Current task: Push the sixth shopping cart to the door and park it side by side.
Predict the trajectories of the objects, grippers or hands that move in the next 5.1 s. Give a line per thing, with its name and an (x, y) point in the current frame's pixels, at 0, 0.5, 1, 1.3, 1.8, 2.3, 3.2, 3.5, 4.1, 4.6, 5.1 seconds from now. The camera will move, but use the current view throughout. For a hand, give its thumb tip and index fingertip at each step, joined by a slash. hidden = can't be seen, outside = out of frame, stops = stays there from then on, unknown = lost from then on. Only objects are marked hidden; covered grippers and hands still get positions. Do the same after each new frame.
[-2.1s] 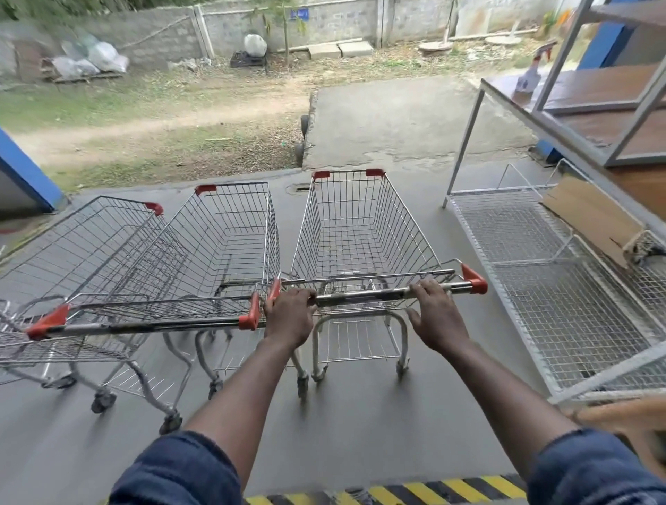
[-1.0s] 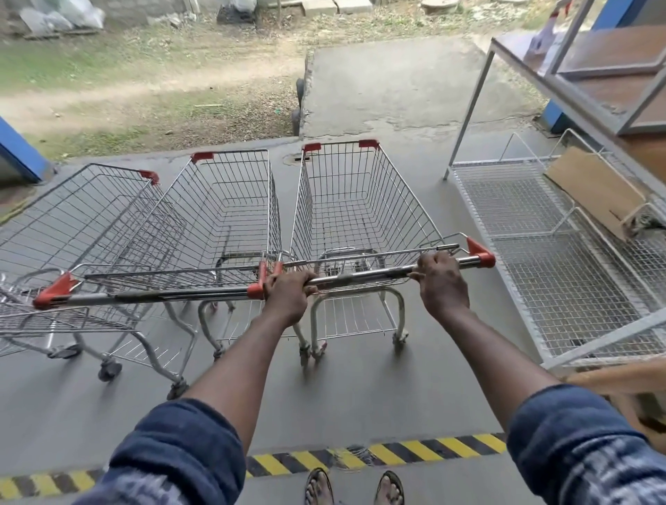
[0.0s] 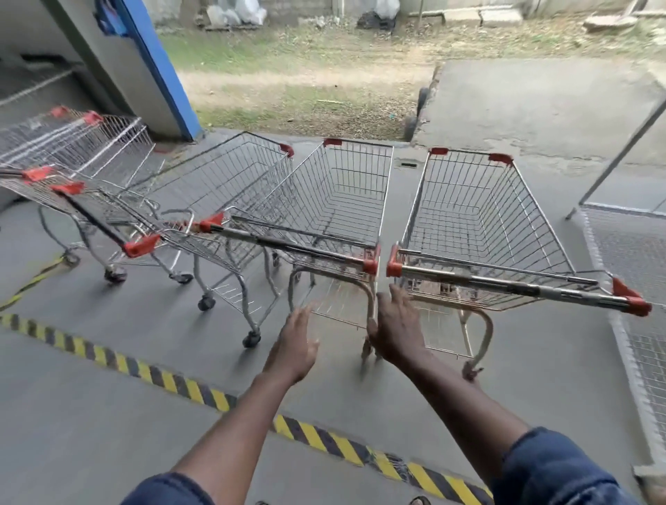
wire shopping cart with red corners: (36, 141) (36, 141) (36, 141) (36, 141) (36, 141) (36, 141) (34, 144) (32, 146) outside outside outside
left hand: (315, 338)/(307, 304) (104, 370)/(94, 344) outside outside outside outside outside outside outside outside outside
right hand: (372, 322)/(380, 296) (160, 362)/(164, 346) (8, 331)/(28, 334) outside outside outside outside outside outside outside outside

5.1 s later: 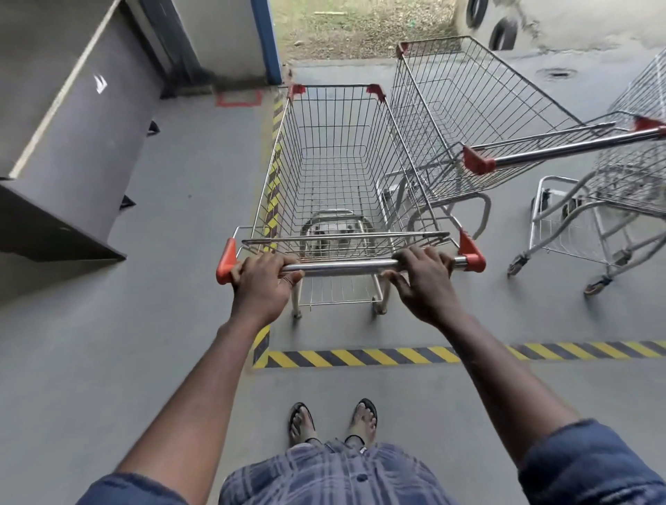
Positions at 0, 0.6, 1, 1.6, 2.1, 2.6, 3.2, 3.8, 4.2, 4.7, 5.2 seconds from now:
wire shopping cart with red corners: (473, 112) (473, 112) (473, 112) (473, 112) (473, 112) (473, 112) (473, 112) (473, 112) (481, 110) (483, 117) (502, 137)
wire shopping cart with red corners: (338, 172) (332, 156) (328, 165) (338, 178) stops
left hand: (297, 269)/(295, 262) (301, 241)/(294, 239) (294, 258)/(289, 253) (297, 278)/(294, 269) (297, 278)/(295, 272) (300, 277)/(297, 269) (397, 261)/(395, 253) (572, 220)/(557, 208) (533, 188)/(513, 157) (504, 185)/(479, 151) (504, 194)/(475, 182)
right hand: (387, 272)/(396, 264) (383, 240)/(391, 235) (380, 255)/(389, 250) (385, 280)/(395, 272) (387, 280)/(395, 274) (390, 281)/(396, 270) (444, 258)/(445, 255) (615, 172)/(619, 165) (580, 173)/(588, 145) (561, 176)/(568, 161) (571, 229)/(575, 196)

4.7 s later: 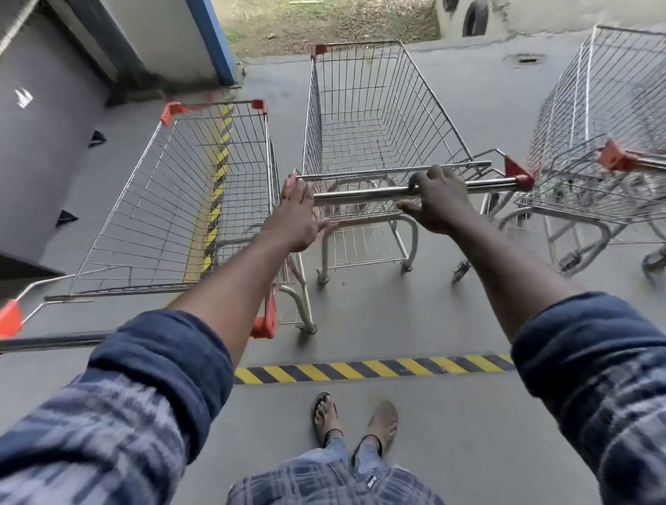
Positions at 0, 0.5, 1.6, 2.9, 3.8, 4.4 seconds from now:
wire shopping cart with red corners: (377, 125) (394, 146) (378, 185) (376, 181) (373, 185) (365, 192)
left hand: (329, 218)/(306, 179) (322, 230)/(303, 213) (303, 329)/(309, 300) (292, 345)/(292, 317) (296, 345)/(280, 312) (465, 328)/(462, 301)
right hand: (398, 204)/(413, 186) (396, 268)/(414, 227) (432, 321)/(436, 305) (433, 324)/(436, 310) (495, 320)/(501, 306) (555, 311)/(545, 303)

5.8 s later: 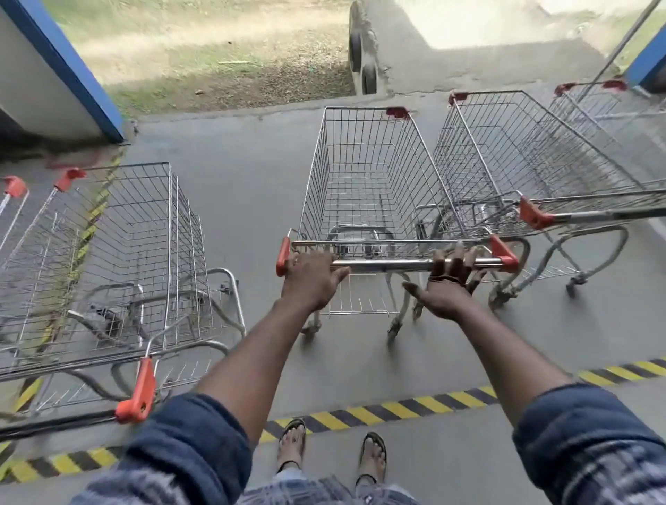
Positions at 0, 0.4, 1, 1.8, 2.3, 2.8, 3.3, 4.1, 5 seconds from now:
wire shopping cart with red corners: (369, 187) (337, 197) (257, 142) (261, 151) (283, 176) (290, 192) (267, 215) (283, 231) (298, 256)
left hand: (348, 267)/(332, 266) (364, 277)/(351, 271) (221, 201)/(223, 203) (238, 223)/(233, 221) (246, 264)/(243, 262) (249, 279)/(246, 275) (216, 319)/(212, 310) (235, 346)/(231, 335) (237, 396)/(239, 377)
right hand: (401, 279)/(424, 276) (415, 246)/(432, 221) (298, 187)/(306, 174) (310, 209)/(320, 193) (349, 253)/(342, 237) (347, 269)/(348, 253) (316, 300)/(321, 289) (330, 331)/(346, 315) (341, 384)/(360, 361)

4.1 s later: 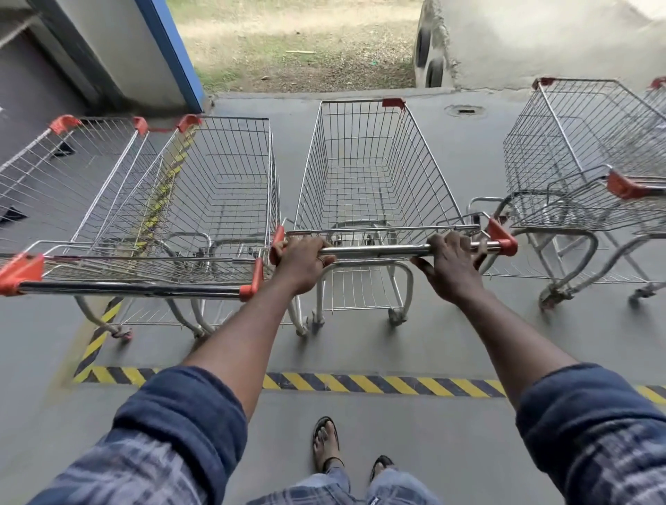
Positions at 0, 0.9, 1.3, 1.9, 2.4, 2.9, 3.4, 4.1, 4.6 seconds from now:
wire shopping cart with red corners: (369, 179) (397, 211) (391, 218) (391, 221) (393, 218) (401, 219) (404, 212) (399, 205) (395, 203)
left hand: (333, 255)/(328, 248) (336, 290)/(336, 278) (335, 297)/(335, 286) (331, 298)/(336, 286) (329, 295)/(335, 284) (335, 291)/(336, 283) (334, 271)/(328, 283) (297, 274)/(295, 263) (258, 281)/(249, 277)
right hand: (415, 257)/(430, 247) (426, 295)/(442, 284) (426, 307)/(442, 293) (428, 306)/(443, 294) (426, 301)/(442, 291) (436, 306)/(445, 288) (443, 299)/(451, 288) (438, 290)/(447, 281) (439, 290)/(447, 283)

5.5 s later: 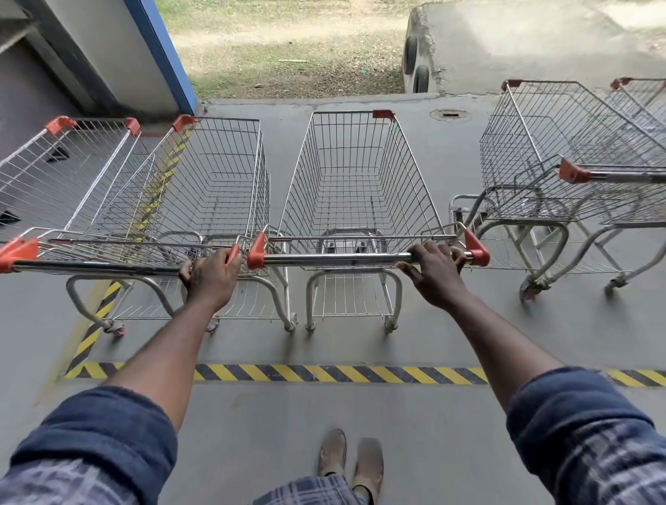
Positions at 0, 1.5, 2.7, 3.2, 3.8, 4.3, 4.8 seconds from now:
wire shopping cart with red corners: (562, 146) (562, 146) (562, 146) (562, 146) (559, 155) (535, 167) (504, 183)
wire shopping cart with red corners: (357, 187) (358, 194) (330, 201) stops
left hand: (236, 256)/(230, 261) (283, 281)/(295, 268) (555, 308)/(550, 276) outside/(656, 212) (626, 183)/(608, 182) outside/(637, 215) (639, 229)/(616, 242)
right hand: (400, 264)/(410, 259) (403, 280)/(412, 272) (610, 316)/(608, 298) outside outside outside outside/(665, 217)

